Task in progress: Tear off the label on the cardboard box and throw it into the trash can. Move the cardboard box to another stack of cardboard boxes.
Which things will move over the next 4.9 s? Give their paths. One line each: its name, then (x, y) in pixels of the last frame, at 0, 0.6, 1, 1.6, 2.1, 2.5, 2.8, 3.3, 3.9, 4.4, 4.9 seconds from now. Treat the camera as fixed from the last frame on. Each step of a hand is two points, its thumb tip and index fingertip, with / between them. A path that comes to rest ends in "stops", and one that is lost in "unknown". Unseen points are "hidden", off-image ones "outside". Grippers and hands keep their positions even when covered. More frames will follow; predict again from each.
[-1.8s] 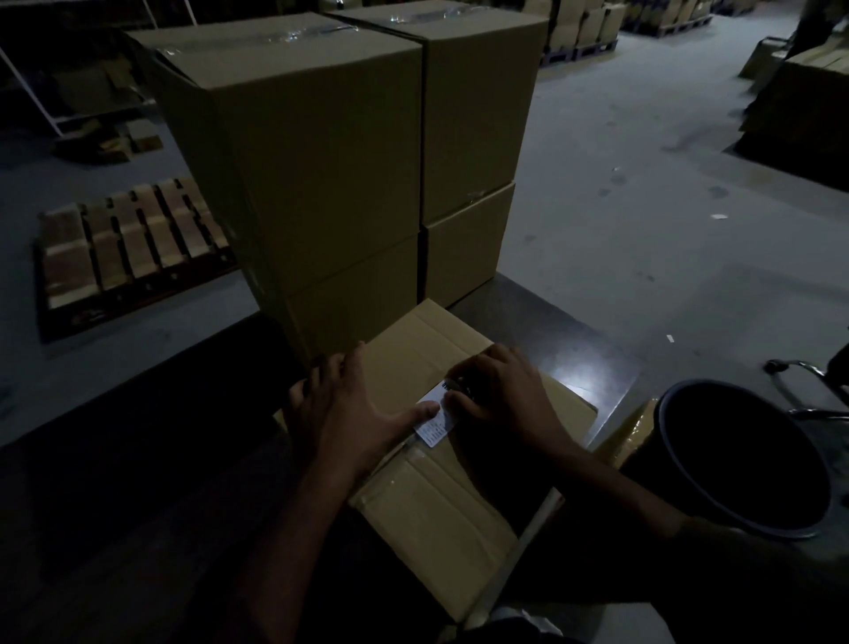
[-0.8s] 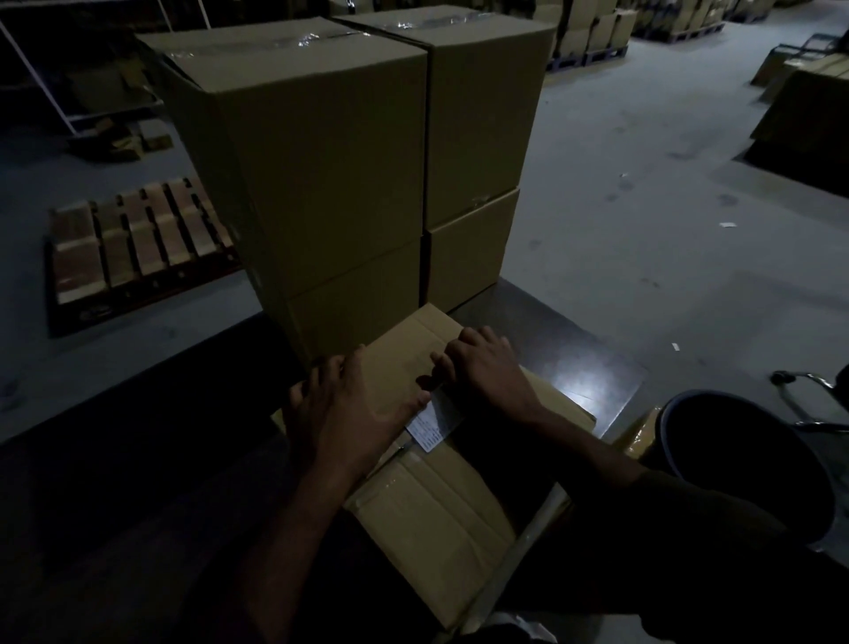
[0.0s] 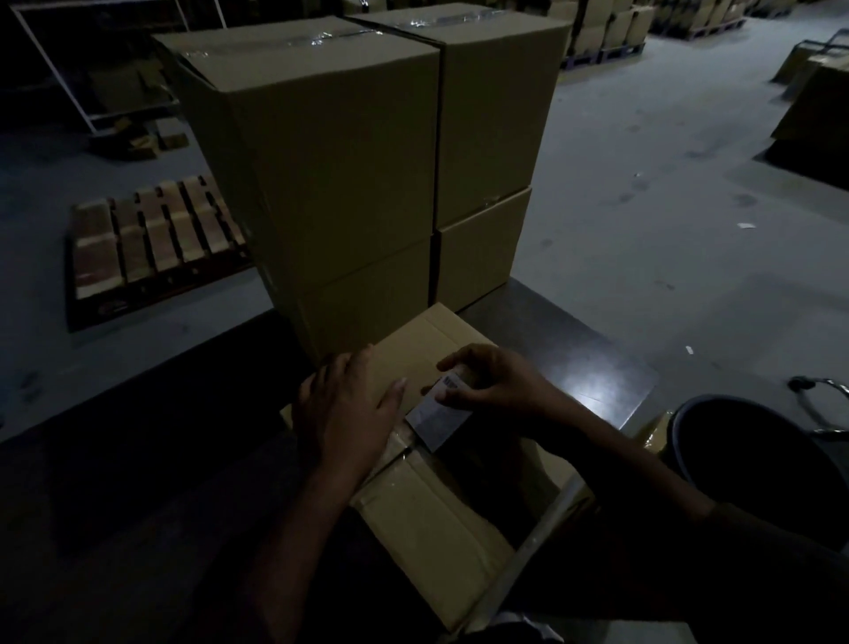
brown cardboard box: (439, 461) (435, 461) (413, 459) (413, 459) (413, 459) (413, 459) (429, 441) (419, 446) (224, 499) (211, 381) (217, 348)
white barcode label: (440, 410) (479, 399) (608, 404) (778, 460) hidden hidden hidden hidden hidden hidden hidden
left hand: (402, 369)/(369, 345) (390, 375)/(366, 357) (559, 375)/(539, 332) (789, 473)/(759, 432) (727, 431)/(711, 398) (498, 431)/(478, 406) (401, 461)/(357, 436) (367, 490)/(297, 481) (51, 630)/outside (106, 427)/(22, 437) (127, 370)/(59, 374)
right hand: (439, 387)/(440, 368) (500, 378)/(494, 375) (625, 392)/(627, 390) (800, 465)/(795, 481) (738, 426)/(724, 430) (529, 422)/(508, 404) (443, 451)/(422, 399) (489, 417)/(491, 372) (298, 494)/(296, 452) (295, 411)/(257, 361) (264, 358)/(251, 328)

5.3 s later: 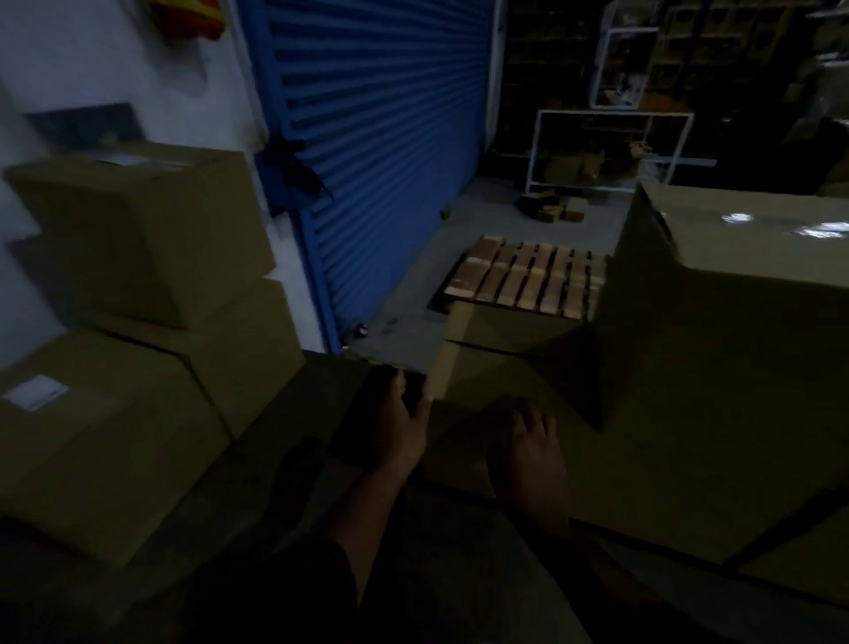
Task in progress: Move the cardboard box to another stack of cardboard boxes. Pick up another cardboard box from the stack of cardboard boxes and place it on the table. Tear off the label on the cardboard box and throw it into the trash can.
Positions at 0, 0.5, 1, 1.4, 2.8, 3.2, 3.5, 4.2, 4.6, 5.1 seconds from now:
brown cardboard box: (153, 232) (153, 232) (153, 232) (74, 216) outside outside outside stops
white barcode label: (122, 159) (122, 159) (122, 159) (122, 155) (510, 638) outside outside outside stops
left hand: (428, 385)/(402, 365) (209, 335)/(193, 324) (9, 177)/outside (49, 153)/(68, 178) (381, 643)/(384, 537) outside outside outside outside outside
right hand: (498, 458)/(511, 418) (260, 407)/(270, 366) (121, 216)/(173, 193) (131, 166)/(153, 183) outside outside outside outside outside outside

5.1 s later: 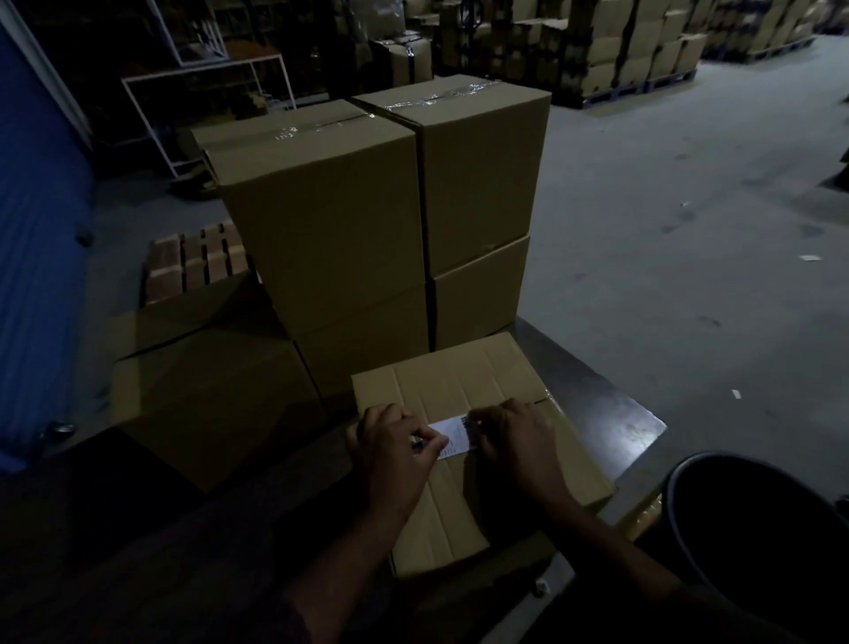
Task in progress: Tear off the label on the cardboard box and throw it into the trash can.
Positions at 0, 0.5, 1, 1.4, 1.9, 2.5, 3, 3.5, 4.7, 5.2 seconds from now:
brown cardboard box: (475, 461) (474, 461) (475, 465) (486, 462) (490, 468) (489, 472) (488, 468) (485, 468) (464, 464) (464, 462)
white barcode label: (451, 437) (451, 437) (451, 437) (453, 434) (469, 443) stops
left hand: (445, 437)/(430, 440) (444, 437)/(428, 440) (443, 434)/(428, 436) (447, 428)/(395, 339) (471, 442)/(387, 372) (468, 439)/(390, 380) (467, 440)/(388, 378) (467, 439)/(387, 382) (442, 460)/(368, 422) (469, 427)/(387, 372)
right hand: (475, 424)/(472, 407) (481, 428)/(476, 418) (477, 439)/(477, 433) (488, 464)/(492, 445) (495, 429)/(492, 414) (483, 429)/(486, 420) (484, 424)/(480, 419) (488, 426)/(485, 425) (501, 426)/(495, 420) (488, 426)/(488, 428)

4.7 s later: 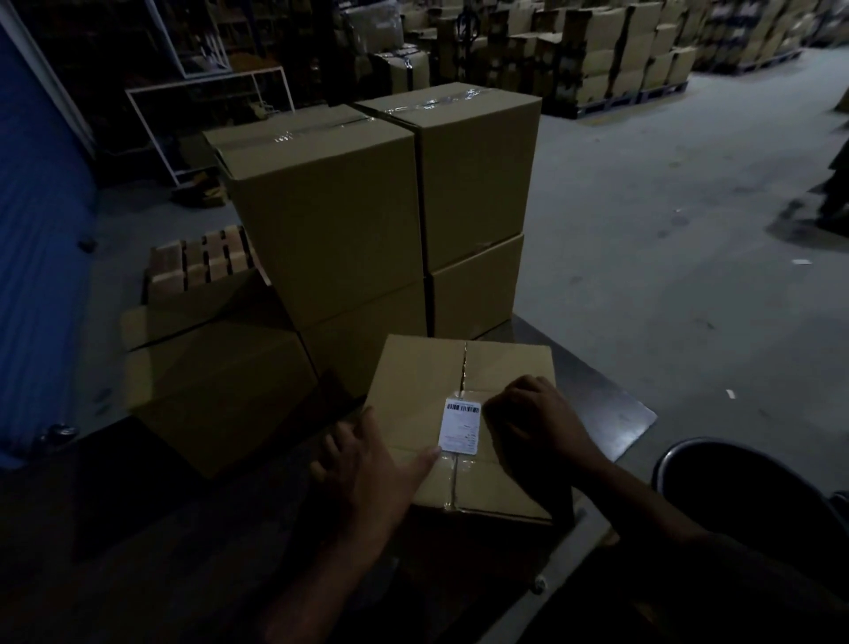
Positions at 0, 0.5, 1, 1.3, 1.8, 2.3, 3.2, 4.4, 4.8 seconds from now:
brown cardboard box: (460, 445) (461, 443) (460, 448) (478, 452) (480, 448) (480, 452) (461, 444) (461, 443) (451, 438)
white barcode label: (460, 426) (460, 427) (462, 428) (485, 425) (477, 421) (486, 426) (472, 420) (513, 408) (633, 449)
left hand: (440, 440)/(368, 406) (465, 410)/(387, 360) (436, 410)/(380, 394) (447, 461)/(377, 428) (474, 413)/(463, 394) (477, 399)/(412, 339) (454, 406)/(384, 373) (423, 402)/(387, 378) (567, 430)/(549, 387)
right hand: (496, 408)/(490, 404) (483, 409)/(483, 411) (490, 451)/(490, 420) (507, 398)/(500, 393) (491, 408)/(489, 397) (513, 434)/(513, 429) (511, 439)/(522, 423) (518, 402)/(510, 413) (643, 452)/(640, 460)

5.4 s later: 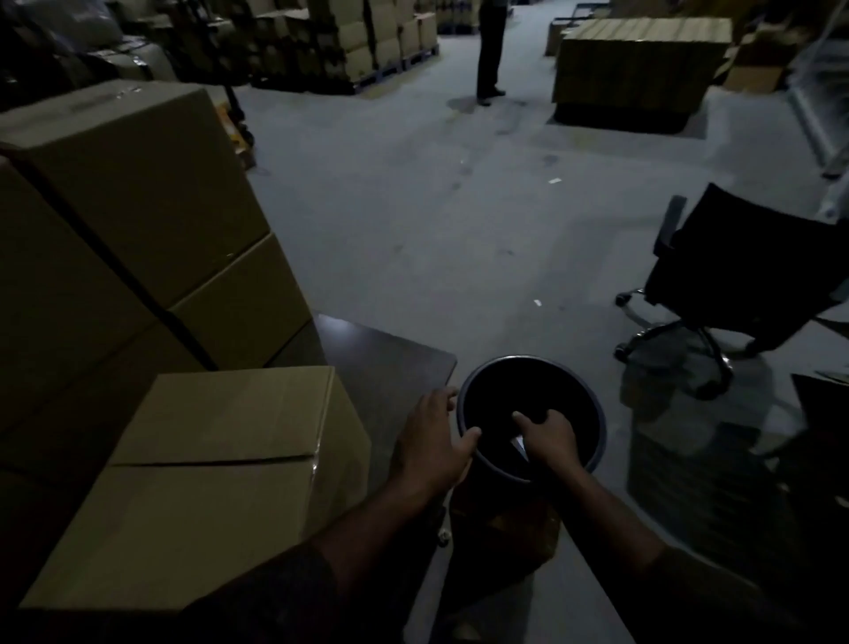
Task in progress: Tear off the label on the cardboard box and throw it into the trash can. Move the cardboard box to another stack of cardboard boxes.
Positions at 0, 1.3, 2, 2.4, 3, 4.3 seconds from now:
brown cardboard box: (212, 485) (235, 491) (113, 643) outside outside outside
left hand: (477, 420)/(458, 389) (195, 495)/(187, 486) outside unknown
right hand: (512, 407)/(531, 416) (255, 452)/(259, 448) (154, 550)/(168, 496) unknown

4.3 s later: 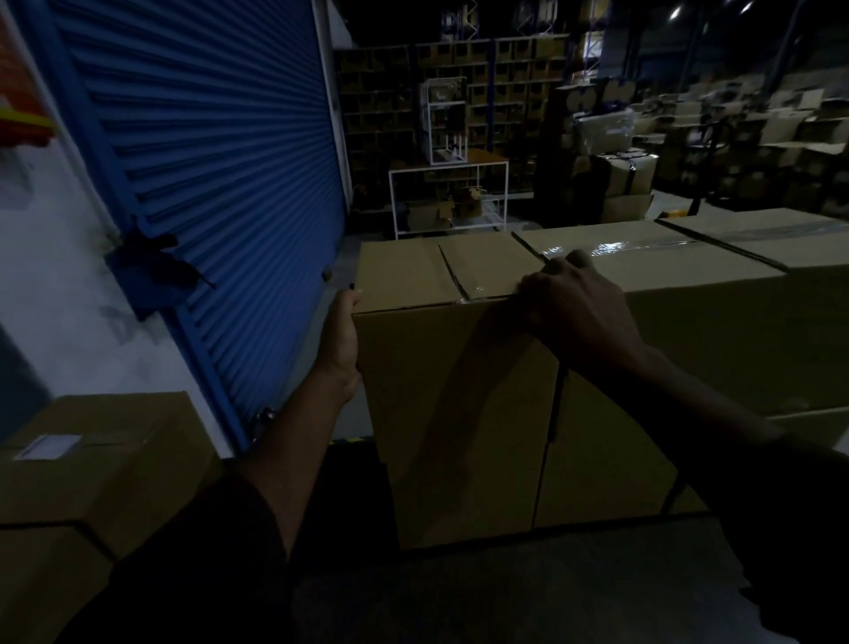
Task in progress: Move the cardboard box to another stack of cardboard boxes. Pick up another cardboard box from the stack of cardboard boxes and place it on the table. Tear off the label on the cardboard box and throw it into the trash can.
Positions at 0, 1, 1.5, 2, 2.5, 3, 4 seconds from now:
brown cardboard box: (46, 584) (46, 584) outside outside outside outside outside
left hand: (362, 289)/(382, 294) (58, 516)/(37, 512) outside outside (259, 636)/(216, 626) (559, 635)/(471, 575) outside/(608, 502)
right hand: (525, 307)/(531, 283) (148, 540)/(139, 510) outside outside/(58, 595) outside/(402, 593) outside/(692, 605) outside/(688, 642)

